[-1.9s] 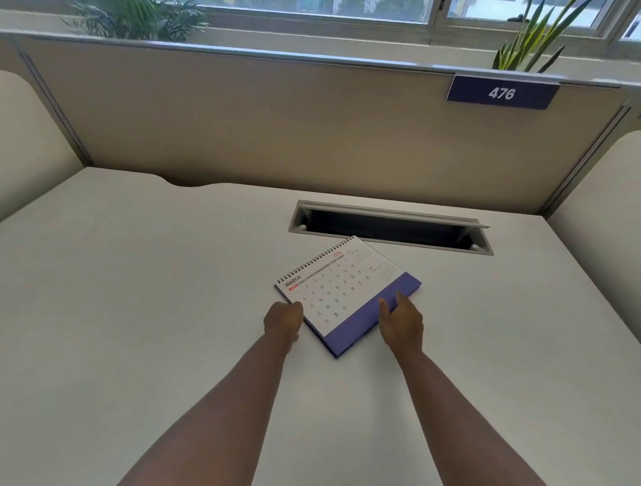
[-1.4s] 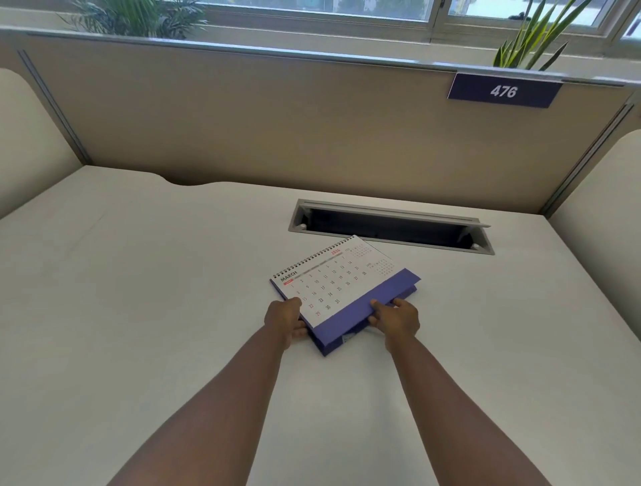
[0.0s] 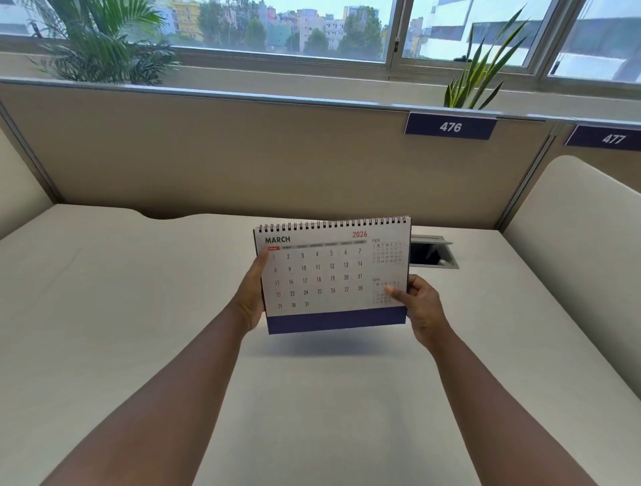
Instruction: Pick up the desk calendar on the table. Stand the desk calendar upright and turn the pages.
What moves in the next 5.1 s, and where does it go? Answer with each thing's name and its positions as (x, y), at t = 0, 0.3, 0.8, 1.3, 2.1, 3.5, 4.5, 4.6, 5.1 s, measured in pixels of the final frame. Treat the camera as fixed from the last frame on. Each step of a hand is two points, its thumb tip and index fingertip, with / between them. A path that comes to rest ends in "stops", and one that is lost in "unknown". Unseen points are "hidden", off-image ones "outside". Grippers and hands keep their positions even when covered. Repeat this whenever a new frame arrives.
spiral-bound desk calendar with blue base: (335, 276) (337, 291) (346, 311) (345, 311) (345, 316) (345, 325) (348, 321) stops
left hand: (267, 245)/(293, 249) (265, 249)/(296, 255) (277, 249)/(301, 271) (279, 256)/(301, 275) (279, 259)/(300, 276) (291, 267)/(301, 285) (291, 267)/(300, 281) (290, 270)/(299, 284) (274, 247)/(306, 293)
right hand: (384, 288)/(390, 280) (383, 309)/(387, 298) (416, 324)/(404, 322) (410, 284)/(396, 316) (402, 264)/(397, 274) (438, 302)/(427, 280) (423, 271)/(390, 296) (424, 263)/(394, 286) (410, 268)/(407, 247)

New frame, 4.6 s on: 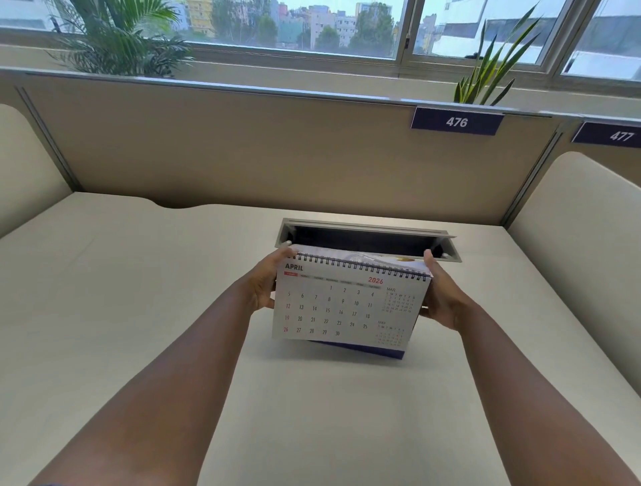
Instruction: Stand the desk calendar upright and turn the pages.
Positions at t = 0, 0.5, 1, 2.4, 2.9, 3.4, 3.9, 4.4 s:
left hand: (296, 253)/(304, 267) (281, 231)/(311, 276) (273, 232)/(306, 275) (302, 252)/(302, 271) (301, 252)/(302, 274) (283, 244)/(302, 275) (262, 230)/(306, 281) (270, 231)/(306, 276)
right hand: (424, 250)/(395, 273) (411, 253)/(409, 234) (424, 262)/(421, 252) (421, 265)/(397, 294) (409, 252)/(397, 273) (424, 244)/(439, 222) (420, 268)/(412, 253) (412, 308)/(422, 310)

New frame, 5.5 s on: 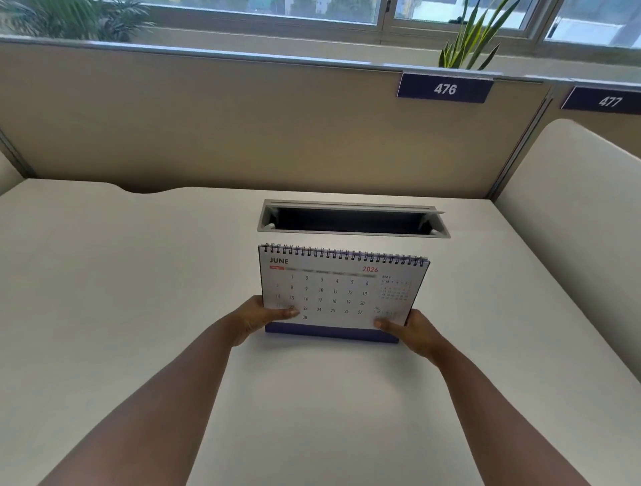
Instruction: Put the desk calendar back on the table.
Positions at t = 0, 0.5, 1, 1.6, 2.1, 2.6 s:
spiral-bound desk calendar with blue base: (340, 294) (339, 293) (384, 265) (410, 259) stops
left hand: (298, 314)/(297, 299) (295, 318)/(299, 297) (321, 256)/(334, 233) (351, 253)/(364, 225) (348, 257)/(360, 227) (340, 249)/(344, 241)
right hand: (372, 320)/(372, 306) (377, 326)/(376, 311) (424, 303)/(425, 286) (448, 295)/(451, 277) (444, 296)/(448, 280) (473, 293)/(462, 279)

